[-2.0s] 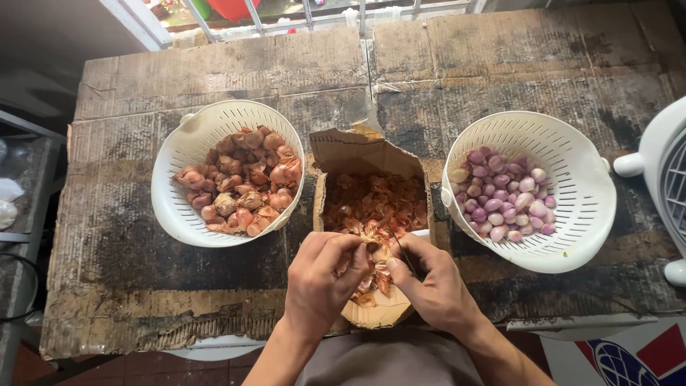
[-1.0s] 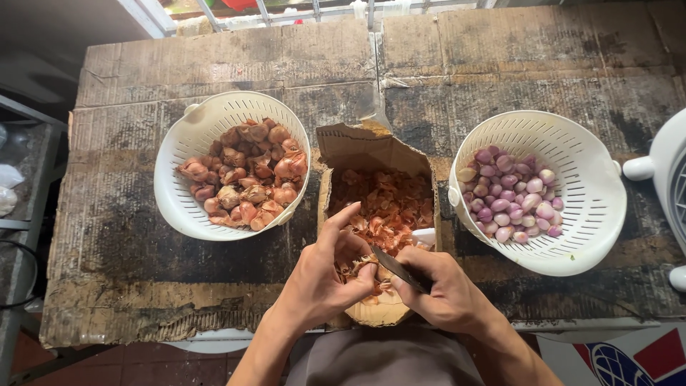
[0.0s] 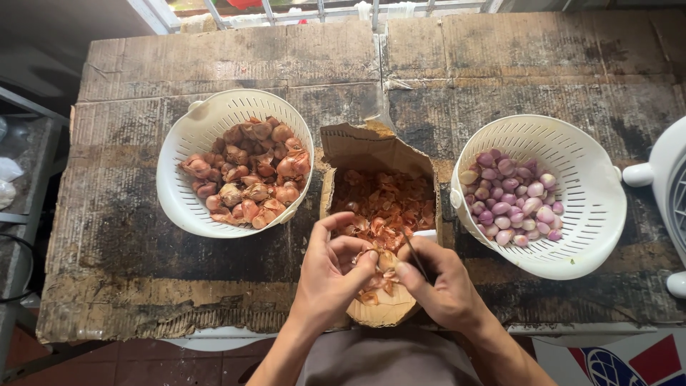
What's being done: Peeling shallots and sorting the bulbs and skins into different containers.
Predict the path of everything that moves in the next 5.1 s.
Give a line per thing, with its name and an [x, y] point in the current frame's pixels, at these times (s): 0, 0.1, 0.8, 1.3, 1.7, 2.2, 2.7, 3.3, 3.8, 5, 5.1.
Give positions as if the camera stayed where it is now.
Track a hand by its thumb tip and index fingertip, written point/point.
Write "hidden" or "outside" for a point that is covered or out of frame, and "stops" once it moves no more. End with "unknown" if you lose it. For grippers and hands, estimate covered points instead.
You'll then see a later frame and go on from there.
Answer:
knife with dark blade and wooden handle: [416, 257] [421, 255] [399, 263] [401, 258] [413, 240] [426, 232] [440, 232] [381, 253] [382, 254] [370, 231] [382, 231]
small shallot bulb: [384, 259] [382, 253] [378, 265] [382, 261] [385, 256] [394, 245] [412, 227] [369, 228] [366, 229] [385, 238] [382, 240]
left hand: [375, 256]/[355, 219] [379, 254]/[349, 212] [377, 274]/[363, 220] [377, 269]/[353, 222] [375, 260]/[349, 217] [372, 247]/[354, 228] [376, 250]/[364, 218] [363, 246]/[370, 219] [355, 251]/[366, 223] [374, 256]/[374, 237] [374, 254]/[379, 230]
right hand: [394, 266]/[404, 277] [386, 263]/[409, 264] [389, 275]/[396, 263] [390, 270]/[398, 265] [392, 260]/[392, 252] [406, 245]/[398, 240] [422, 230]/[409, 222] [387, 271]/[384, 218] [381, 271]/[378, 225] [385, 260]/[391, 249] [397, 253]/[397, 251]

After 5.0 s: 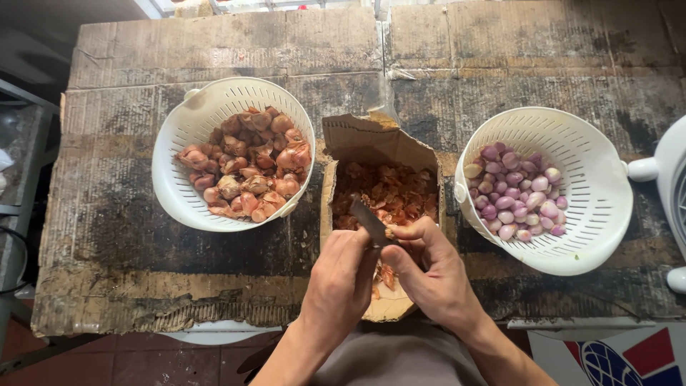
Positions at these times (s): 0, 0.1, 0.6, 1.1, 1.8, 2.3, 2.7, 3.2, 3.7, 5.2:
knife with dark blade and wooden handle: [373, 225] [385, 225] [407, 245] [418, 257] [409, 258] [413, 262] [390, 256] [387, 256] [377, 247] [424, 244]
small shallot bulb: [388, 233] [385, 235] [378, 231] [370, 233] [370, 234] [360, 225] [370, 228] [368, 232] [360, 234] [350, 235]
left hand: [377, 251]/[377, 231] [377, 249]/[383, 225] [378, 245]/[381, 209] [363, 240]/[373, 222] [363, 239]/[370, 223] [353, 232]/[366, 218] [357, 233]/[368, 224] [359, 235]/[368, 229] [363, 243]/[363, 226] [350, 236]/[352, 225]
right hand: [388, 255]/[393, 244] [401, 248]/[400, 246] [420, 237]/[409, 238] [416, 228]/[407, 232] [414, 247]/[382, 215] [413, 241]/[393, 205] [396, 263]/[379, 213] [395, 262]/[369, 225] [387, 261]/[367, 233] [424, 216]/[395, 214]

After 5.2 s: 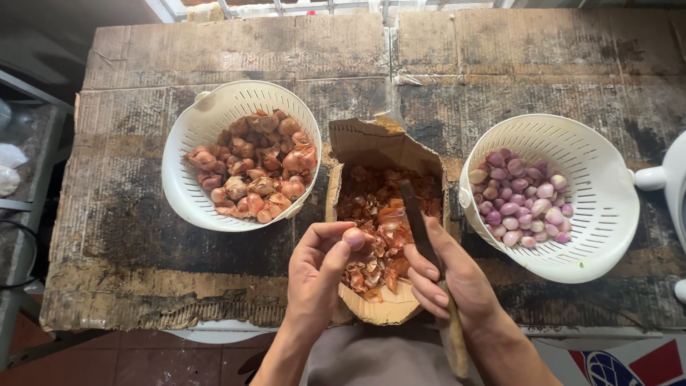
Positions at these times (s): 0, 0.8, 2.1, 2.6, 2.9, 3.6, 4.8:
knife with dark blade and wooden handle: [427, 249] [382, 260] [411, 257] [386, 258] [397, 252] [404, 267] [385, 260]
left hand: [353, 239]/[355, 228] [356, 237]/[364, 215] [346, 232]/[354, 217] [361, 243]/[361, 227] [361, 246]/[362, 226] [356, 241]/[366, 220] [355, 242]/[361, 220]
right hand: [428, 221]/[398, 218] [388, 271]/[369, 226] [410, 246]/[391, 214] [395, 268]/[376, 226] [407, 260]/[379, 227] [410, 262]/[380, 235] [398, 271]/[370, 228]

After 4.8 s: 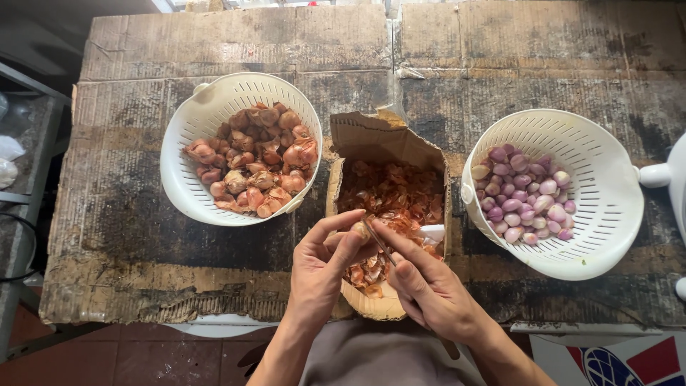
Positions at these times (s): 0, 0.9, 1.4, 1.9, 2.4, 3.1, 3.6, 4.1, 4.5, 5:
knife with dark blade and wooden handle: [388, 255] [387, 267] [381, 261] [382, 260] [381, 262] [393, 261] [383, 261] [416, 247] [399, 259] [381, 261]
right hand: [402, 268]/[373, 223] [402, 279]/[370, 235] [396, 274]/[368, 233] [397, 269]/[369, 232] [391, 276]/[367, 233] [406, 263]/[378, 228] [395, 273]/[373, 227] [424, 244]/[402, 209] [405, 265]/[388, 214] [393, 270]/[368, 227]

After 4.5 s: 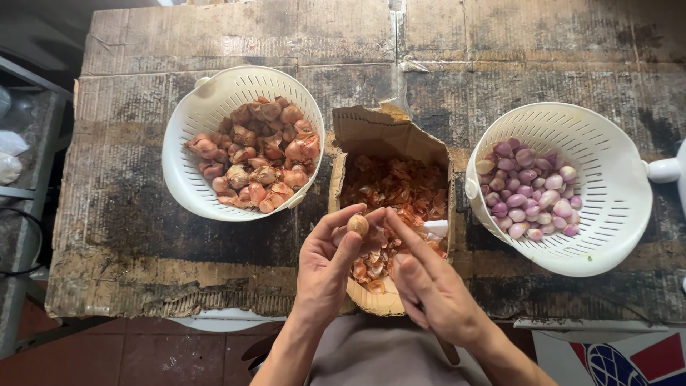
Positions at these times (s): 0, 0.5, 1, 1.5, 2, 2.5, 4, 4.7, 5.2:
knife with dark blade and wooden handle: [401, 257] [383, 259] [398, 249] [404, 259] [395, 262] [396, 259] [393, 257] [408, 264] [403, 265]
left hand: [355, 237]/[363, 209] [354, 237]/[365, 209] [346, 229]/[355, 203] [374, 239]/[363, 205] [376, 237]/[369, 205] [363, 224]/[373, 204] [364, 236]/[367, 205] stops
right hand: [407, 264]/[389, 211] [395, 268]/[370, 225] [408, 254]/[391, 204] [415, 249]/[368, 235] [406, 260]/[380, 218] [407, 256]/[381, 214] [405, 256]/[378, 218] [418, 248]/[366, 236] [411, 254]/[378, 221]

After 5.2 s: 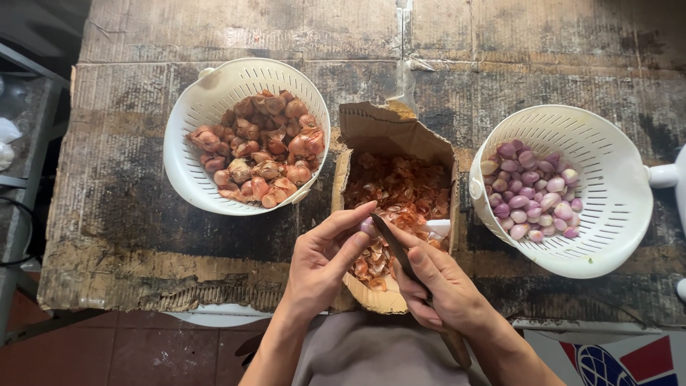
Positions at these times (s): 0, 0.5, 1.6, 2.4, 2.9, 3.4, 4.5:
knife with dark blade and wooden handle: [406, 264] [410, 258] [399, 256] [395, 256] [401, 251] [412, 251] [433, 248]
small shallot bulb: [370, 226] [373, 220] [370, 220] [367, 219] [367, 218] [369, 219] [362, 213]
left hand: [366, 236]/[373, 206] [367, 226]/[372, 202] [374, 233]/[373, 209] [369, 229]/[372, 207] [370, 230]/[372, 206] [370, 227]/[375, 206] [350, 210]/[371, 195]
right hand: [415, 253]/[381, 220] [418, 239]/[382, 212] [408, 253]/[386, 211] [402, 251]/[377, 210] [408, 242]/[384, 211] [417, 234]/[392, 203] [439, 225]/[415, 192]

